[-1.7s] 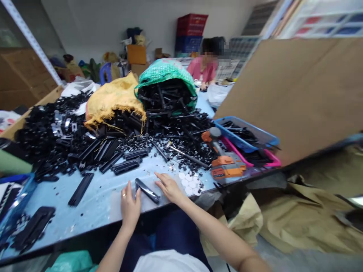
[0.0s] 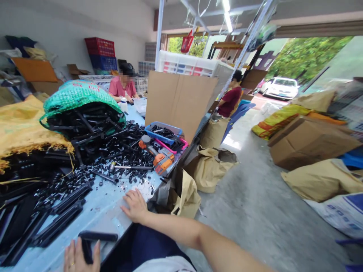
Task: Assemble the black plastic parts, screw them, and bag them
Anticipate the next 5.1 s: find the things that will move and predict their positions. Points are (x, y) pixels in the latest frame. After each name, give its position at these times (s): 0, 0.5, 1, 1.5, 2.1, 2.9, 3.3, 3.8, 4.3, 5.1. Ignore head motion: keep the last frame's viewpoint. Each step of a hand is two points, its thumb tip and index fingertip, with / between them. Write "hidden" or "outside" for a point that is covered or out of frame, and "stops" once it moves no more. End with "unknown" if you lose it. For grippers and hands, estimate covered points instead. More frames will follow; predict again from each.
long black plastic base plate: (99, 236) (99, 236) (99, 236) (82, 235) (72, 232) (89, 243) (82, 246) (85, 244) (79, 251) (94, 227)
short black plastic lever: hidden (86, 247) (82, 249) (77, 248) (74, 237) hidden hidden hidden hidden (82, 252)
black plastic strut with flared ends: hidden hidden hidden hidden hidden hidden (108, 211) (111, 199) (111, 227) (119, 209)
right hand: (120, 207)/(122, 197) (122, 205)/(122, 199) (114, 210)/(114, 205) (85, 236)/(83, 231) (78, 236)/(70, 218) (92, 184)/(93, 180) (111, 208)/(107, 211) (117, 200)/(119, 197) (114, 227)/(117, 219) (113, 196)/(114, 193)

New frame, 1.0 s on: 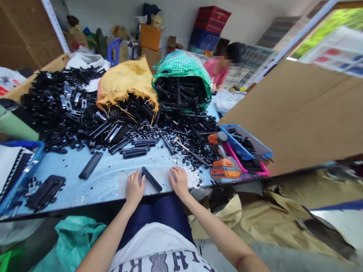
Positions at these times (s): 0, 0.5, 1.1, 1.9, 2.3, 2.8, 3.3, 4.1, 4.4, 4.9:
long black plastic base plate: (152, 179) (146, 171) (152, 166) (148, 179) (141, 177) (143, 177) (141, 179) (153, 173) stops
short black plastic lever: (141, 178) (141, 176) (150, 169) hidden hidden hidden hidden (146, 181) stops
black plastic strut with flared ends: hidden hidden hidden hidden (164, 171) (167, 164) (162, 182) (172, 176) stops
left hand: (143, 177)/(140, 170) (144, 176)/(143, 170) (147, 169)/(149, 158) (145, 182)/(147, 171) (145, 178)/(149, 172) (150, 177)/(152, 171) (161, 187)/(155, 174) (164, 148)/(165, 147) (154, 153)/(152, 152) (139, 169)/(136, 170)
right hand: (168, 174)/(168, 170) (148, 173)/(146, 169) (154, 171)/(153, 156) (161, 144)/(162, 141) (167, 170)/(163, 170) (172, 168)/(173, 167) (164, 184)/(166, 181) (171, 163)/(170, 161) (168, 144)/(167, 146) (174, 153)/(172, 153)

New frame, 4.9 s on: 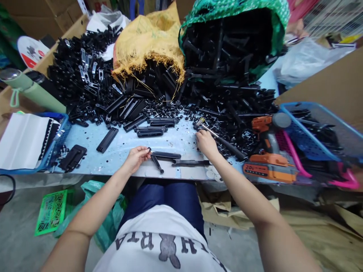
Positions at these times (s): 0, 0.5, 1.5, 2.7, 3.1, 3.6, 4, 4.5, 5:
long black plastic base plate: (167, 156) (167, 156) (172, 156) (183, 219) (158, 152) (152, 136) (148, 139) stops
black plastic strut with flared ends: (191, 163) (191, 163) (183, 162) hidden hidden hidden hidden hidden hidden
long black plastic base plate: hidden hidden hidden hidden hidden hidden (169, 119) (165, 155) (179, 155)
short black plastic lever: hidden hidden hidden hidden hidden hidden hidden (126, 123) (163, 151)
left hand: (151, 151)/(149, 151) (153, 152)/(152, 151) (168, 162)/(168, 150) (163, 195)/(171, 199) (163, 165)/(162, 145) (156, 139)/(154, 124) (102, 106)/(97, 111) (129, 122)/(126, 118) (166, 153)/(168, 143)
right hand: (197, 137)/(196, 136) (200, 140)/(200, 138) (183, 159)/(178, 154) (202, 219)/(184, 204) (166, 124)/(168, 120) (158, 100)/(161, 93) (180, 123)/(181, 119) (167, 160)/(165, 149) (175, 151)/(172, 140)

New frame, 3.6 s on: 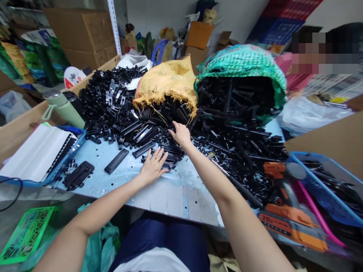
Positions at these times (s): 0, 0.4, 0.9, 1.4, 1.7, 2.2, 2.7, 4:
long black plastic base plate: hidden (183, 150) (174, 188) (192, 192) (190, 187) (192, 189) (198, 202) (181, 186)
short black plastic lever: hidden hidden (142, 148) (175, 185) (177, 186) (182, 181) (182, 186) (173, 182)
left hand: (167, 168)/(167, 152) (119, 127)/(113, 130) (144, 148)/(142, 143) (179, 188)/(181, 177) (180, 190)/(184, 177) (179, 183)/(183, 175) (184, 187)/(185, 181) (174, 186)/(173, 176)
right hand: (172, 129)/(175, 123) (194, 157)/(195, 153) (176, 195)/(175, 181) (189, 188)/(184, 173) (187, 192)/(183, 175) (188, 189)/(182, 175) (191, 191)/(183, 181) (184, 187)/(181, 174)

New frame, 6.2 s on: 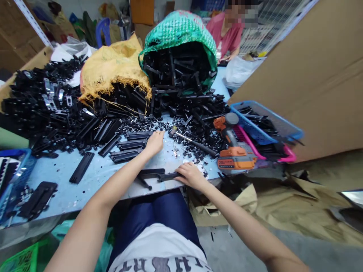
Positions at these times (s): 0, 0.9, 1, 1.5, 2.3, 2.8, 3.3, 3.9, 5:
long black plastic base plate: (152, 173) (152, 173) (152, 173) (151, 173) (156, 176) (158, 176) (149, 177) (160, 221) (124, 163)
left hand: (163, 140)/(165, 136) (134, 168)/(133, 165) (133, 170)/(133, 166) (137, 176)/(140, 171) (155, 185)/(157, 170) (155, 171)/(150, 173) (143, 168)/(139, 175) (146, 204)/(151, 196) (128, 172)/(128, 160)
right hand: (175, 179)/(176, 172) (184, 146)/(184, 145) (183, 147)/(182, 145) (165, 167)/(166, 167) (168, 182)/(162, 172) (169, 178)/(178, 173) (151, 185)/(153, 172) unknown

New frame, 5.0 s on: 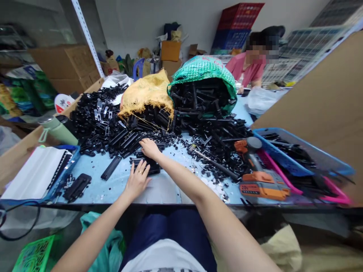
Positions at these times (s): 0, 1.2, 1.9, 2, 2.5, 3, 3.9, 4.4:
long black plastic base plate: hidden (182, 188) (184, 185) (183, 186) (185, 184) (187, 181) (186, 172) (183, 168)
short black plastic lever: hidden hidden (173, 177) (173, 180) (177, 167) (176, 177) (177, 171) (178, 166)
left hand: (149, 178)/(150, 167) (111, 146)/(106, 147) (171, 181)/(173, 172) (172, 181)/(174, 171) (172, 169)/(174, 161) (175, 179)/(178, 172) (176, 174)/(181, 166) (175, 168)/(181, 160)
right hand: (142, 149)/(141, 145) (185, 194)/(186, 187) (182, 177)/(179, 170) (181, 176)/(177, 170) (169, 208)/(162, 196) (179, 179)/(177, 167) (182, 177)/(181, 161) (180, 174)/(183, 158)

